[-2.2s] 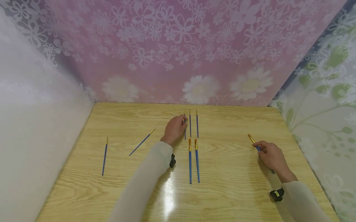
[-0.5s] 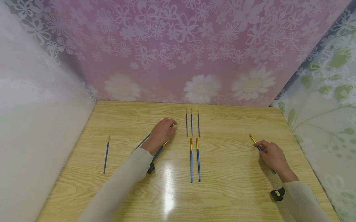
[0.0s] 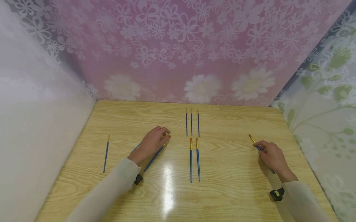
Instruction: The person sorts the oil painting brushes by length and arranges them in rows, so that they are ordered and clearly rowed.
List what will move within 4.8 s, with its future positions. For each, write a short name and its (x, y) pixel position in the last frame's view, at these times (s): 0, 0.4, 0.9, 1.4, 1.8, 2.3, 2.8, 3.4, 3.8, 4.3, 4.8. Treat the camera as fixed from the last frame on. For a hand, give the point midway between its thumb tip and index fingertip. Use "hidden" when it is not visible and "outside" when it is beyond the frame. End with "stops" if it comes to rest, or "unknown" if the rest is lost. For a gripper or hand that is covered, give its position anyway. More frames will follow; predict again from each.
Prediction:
wide flat blue paintbrush: (157, 154) (157, 154) (157, 153) (158, 151) (159, 153) (161, 147) (167, 133) (176, 124) (179, 132) (182, 152) (184, 158)
left hand: (174, 136) (168, 142) (165, 150) (165, 151) (165, 153) (167, 147) (174, 132) (182, 123) (185, 130) (189, 149) (191, 156)

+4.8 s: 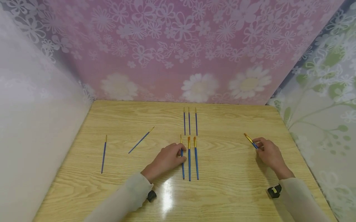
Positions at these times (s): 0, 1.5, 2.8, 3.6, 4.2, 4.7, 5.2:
thin blue paintbrush: (141, 140) (141, 140) (142, 138) (143, 134) (149, 128) (158, 125) (165, 120)
left hand: (190, 154) (181, 148) (149, 137) (152, 134) (159, 127) (165, 123) (171, 118)

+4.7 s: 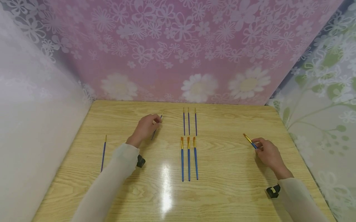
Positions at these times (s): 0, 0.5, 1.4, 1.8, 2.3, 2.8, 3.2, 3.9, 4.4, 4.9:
thin blue paintbrush: (157, 125) (164, 120) (178, 120) stops
left hand: (165, 123) (170, 118) (183, 118) (184, 119) (184, 120) (172, 120) (156, 123) (119, 139) (111, 147) (111, 149)

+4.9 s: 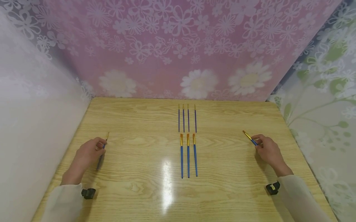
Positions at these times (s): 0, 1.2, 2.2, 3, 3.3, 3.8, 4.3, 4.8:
thin blue paintbrush: (103, 150) (107, 144) (142, 130) (161, 123) (168, 121) (171, 118) stops
long blue paintbrush with gold ferrule: (259, 147) (260, 148) (245, 147) (222, 150) (213, 152) (185, 154) (175, 153) (172, 153)
left hand: (110, 147) (113, 142) (149, 127) (168, 121) (174, 118) (177, 116) stops
right hand: (257, 142) (257, 142) (246, 140) (222, 146) (212, 147) (185, 149) (175, 149) (174, 148)

